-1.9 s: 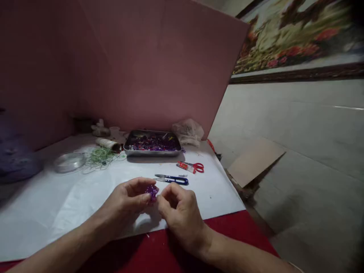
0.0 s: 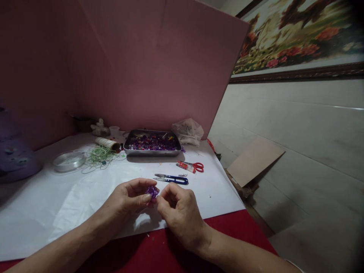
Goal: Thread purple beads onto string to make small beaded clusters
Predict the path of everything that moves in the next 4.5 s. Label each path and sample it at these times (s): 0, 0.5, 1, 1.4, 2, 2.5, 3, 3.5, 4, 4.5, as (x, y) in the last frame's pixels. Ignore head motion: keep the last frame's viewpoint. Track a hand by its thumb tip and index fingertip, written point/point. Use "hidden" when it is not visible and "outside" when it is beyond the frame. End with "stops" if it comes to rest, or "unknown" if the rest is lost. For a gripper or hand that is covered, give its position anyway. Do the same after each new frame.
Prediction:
purple bead cluster on clear string: (152, 193) (153, 194) (152, 193) (154, 195) (151, 197) (151, 198) (150, 203) (148, 204) (145, 205) (148, 190)
left hand: (156, 195)/(156, 183) (155, 197)/(157, 185) (155, 197)/(154, 183) (157, 201)/(158, 188) (152, 185)/(154, 188) (153, 186)/(148, 195) (153, 189)/(147, 201) (154, 205)/(156, 208) (147, 211)/(158, 206) (151, 190)/(148, 184)
right hand: (160, 198)/(162, 207) (160, 198)/(161, 207) (159, 193)/(159, 194) (159, 193)/(160, 192) (158, 195)/(155, 196) (158, 196)/(153, 197) (151, 202)/(149, 203) (165, 179)/(167, 186) (180, 165)/(181, 173) (168, 175)/(167, 182)

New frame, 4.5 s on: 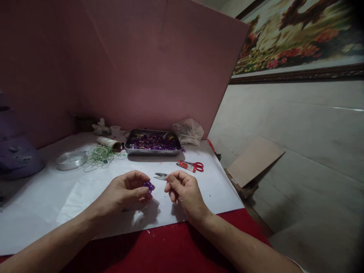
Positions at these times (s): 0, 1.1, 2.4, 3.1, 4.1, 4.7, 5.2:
purple bead cluster on clear string: (148, 187) (157, 203) hidden hidden (150, 187) (152, 196) (153, 200)
left hand: (152, 188)/(149, 182) (161, 205)/(162, 199) (162, 205)/(161, 189) (164, 209)/(160, 192) (153, 183)/(154, 174) (157, 184)/(160, 189) (159, 189)/(158, 192)
right hand: (168, 173)/(168, 181) (163, 179)/(162, 187) (150, 202)/(151, 200) (150, 199)/(155, 203) (172, 171)/(163, 181) (161, 181)/(163, 187) (177, 166)/(176, 173)

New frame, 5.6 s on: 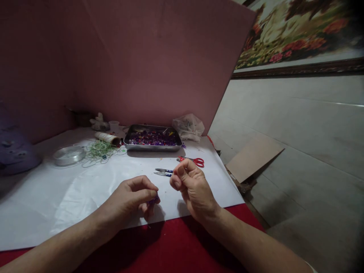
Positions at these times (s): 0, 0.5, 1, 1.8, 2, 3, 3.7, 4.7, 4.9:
purple bead cluster on clear string: (154, 199) (152, 185) (149, 183) (151, 183) stops
left hand: (160, 193)/(155, 195) (158, 191)/(157, 178) (156, 191)/(156, 176) (154, 186)/(153, 177) (154, 186)/(154, 177) (156, 188)/(153, 178) stops
right hand: (178, 164)/(180, 174) (176, 164)/(176, 167) (163, 182)/(164, 185) (164, 187)/(165, 197) (162, 190)/(165, 200) (163, 192)/(166, 201) (163, 190)/(167, 200) (162, 193)/(165, 202) (162, 195)/(165, 204)

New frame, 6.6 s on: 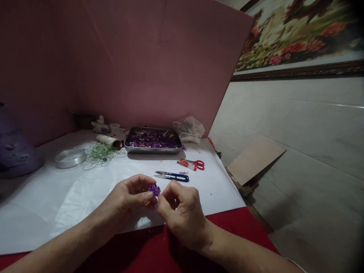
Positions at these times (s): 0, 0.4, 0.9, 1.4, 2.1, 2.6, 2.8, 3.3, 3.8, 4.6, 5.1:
right hand: (161, 198)/(165, 207) (162, 197)/(165, 205) (161, 200)/(163, 207) (163, 197)/(165, 205) (164, 193)/(167, 202) (164, 192)/(167, 201) (163, 193)/(166, 202) (162, 196)/(165, 205) (163, 190)/(165, 200) stops

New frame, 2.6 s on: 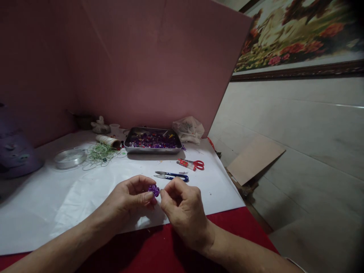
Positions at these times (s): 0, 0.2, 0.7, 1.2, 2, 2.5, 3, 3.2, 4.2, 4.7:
right hand: (164, 192)/(167, 201) (162, 194)/(165, 202) (162, 196)/(165, 205) (163, 190)/(165, 200) (161, 190)/(163, 200) (161, 190)/(164, 200) (161, 190)/(164, 200) (161, 190)/(164, 201) (162, 195)/(157, 188) (164, 192)/(161, 182)

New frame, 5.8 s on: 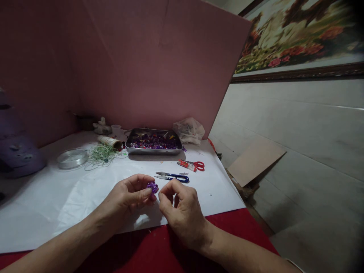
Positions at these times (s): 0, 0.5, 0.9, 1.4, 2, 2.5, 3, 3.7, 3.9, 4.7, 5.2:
left hand: (155, 190)/(154, 180) (155, 189)/(154, 181) (155, 190)/(154, 181) (155, 190)/(154, 182) (157, 191)/(155, 183) (157, 193)/(154, 184) (157, 194)/(156, 184) (157, 198)/(156, 187) (157, 196)/(156, 186) (155, 190)/(154, 182) (156, 191)/(154, 182)

